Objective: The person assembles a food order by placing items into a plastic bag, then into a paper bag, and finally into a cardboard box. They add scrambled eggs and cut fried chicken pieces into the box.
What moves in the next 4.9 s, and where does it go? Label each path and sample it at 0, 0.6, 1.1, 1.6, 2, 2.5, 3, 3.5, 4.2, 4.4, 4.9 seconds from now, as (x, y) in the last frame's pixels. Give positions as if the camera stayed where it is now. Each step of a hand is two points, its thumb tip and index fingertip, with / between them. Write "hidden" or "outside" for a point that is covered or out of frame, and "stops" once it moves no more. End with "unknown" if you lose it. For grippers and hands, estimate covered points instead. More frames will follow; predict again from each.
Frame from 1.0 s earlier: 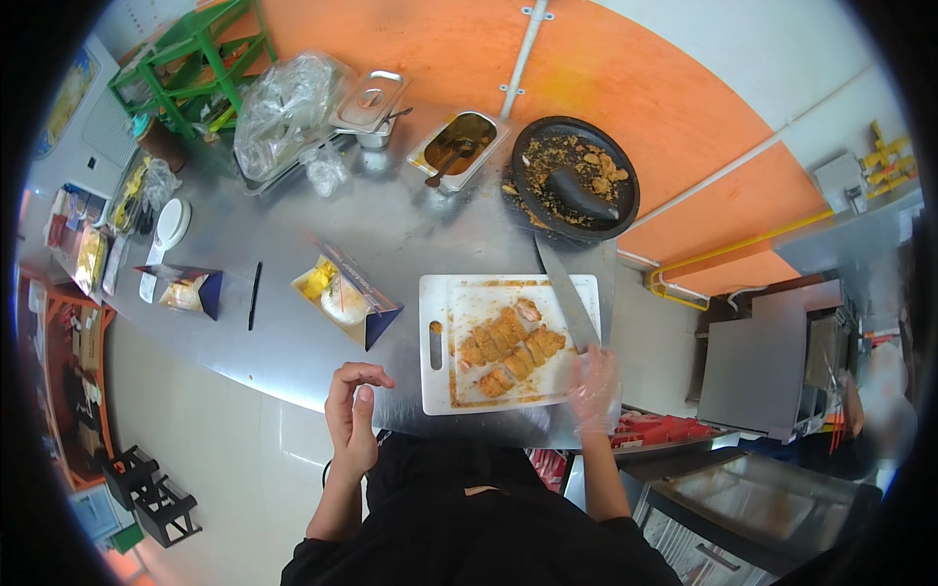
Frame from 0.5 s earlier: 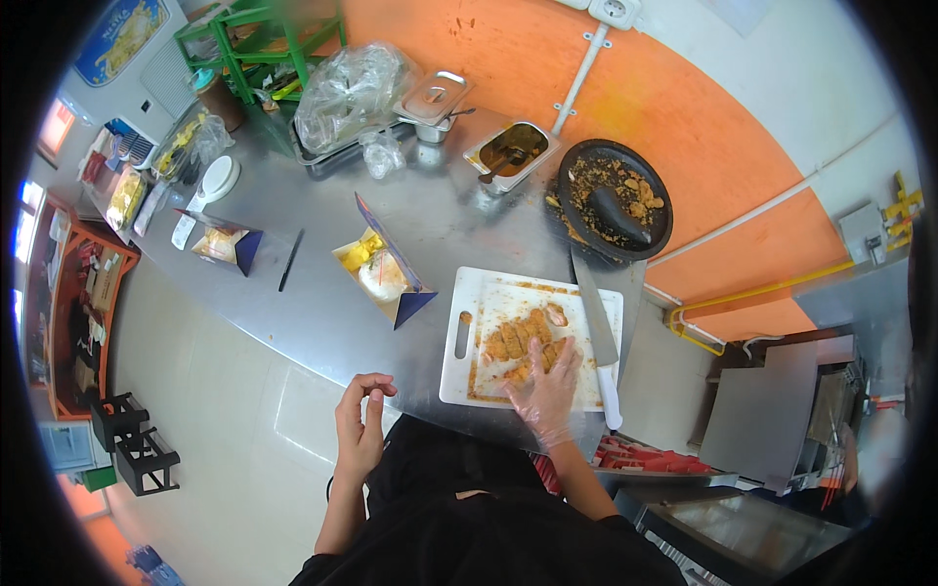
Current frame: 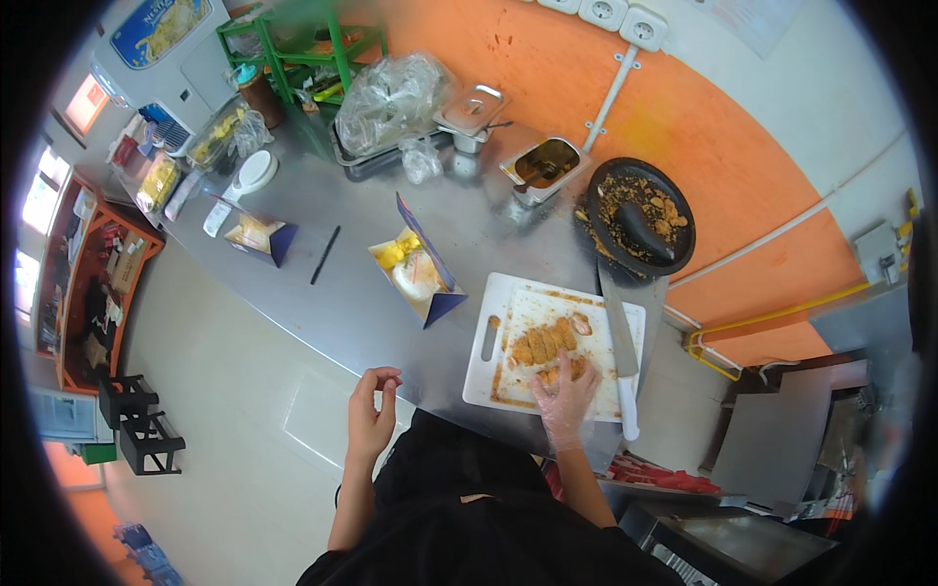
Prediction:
sliced fried chicken portion: (561, 372) (554, 391) (481, 355) (431, 288) (455, 294) (456, 302) (448, 301) (449, 293) stops
sliced fried chicken portion: (545, 341) (545, 341) (545, 341) (545, 341) (545, 341) (545, 341) (545, 341) (545, 341) (543, 345) (546, 340) (598, 351)
left hand: (390, 380)/(395, 374) (387, 246)/(390, 233) (388, 259)/(399, 242) (379, 263)/(396, 245) (378, 264)/(395, 246) (418, 286)/(432, 275) (430, 263)/(429, 260) (422, 252)/(423, 246) (370, 319)/(371, 296) (337, 324)/(338, 304) (292, 338)/(293, 321)
right hand: (535, 381)/(563, 353) (538, 389)/(567, 368) (498, 335)/(499, 325) (427, 261)/(438, 266) (449, 275)/(471, 265) (444, 288)/(452, 270) (444, 301)/(446, 285) (452, 301)/(474, 284) (519, 346)/(541, 330) (528, 339)/(547, 330) (610, 333)/(603, 339)

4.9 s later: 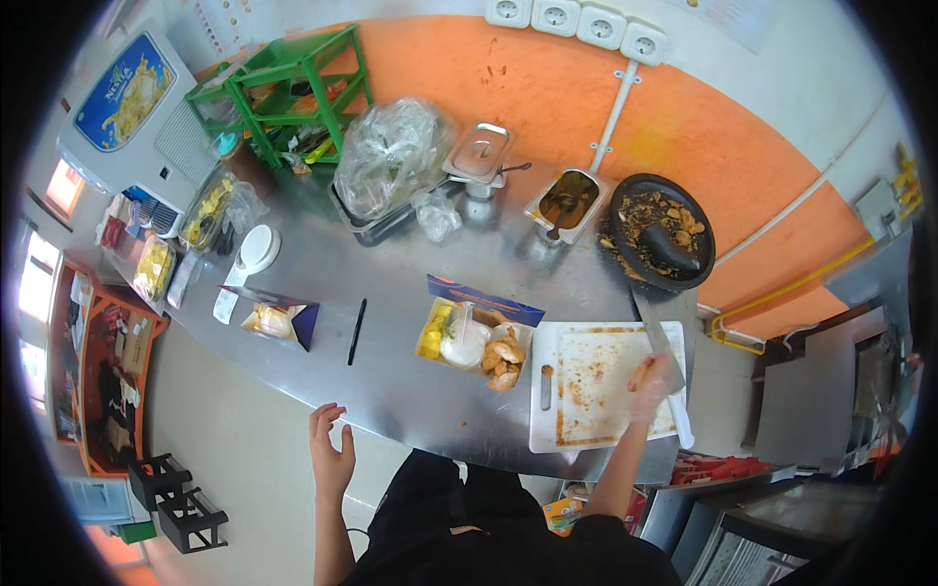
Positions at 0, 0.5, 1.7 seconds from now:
purple cardboard meal box with rice and egg: (278, 319) (278, 319) (302, 323)
sliced fried chicken portion: (645, 375) (428, 405) (316, 328)
left hand: (345, 429)/(343, 412) (255, 356)/(253, 341) (262, 328)/(268, 299)
right hand: (653, 355)/(647, 361) (444, 369)/(421, 389) (325, 300)/(316, 304)

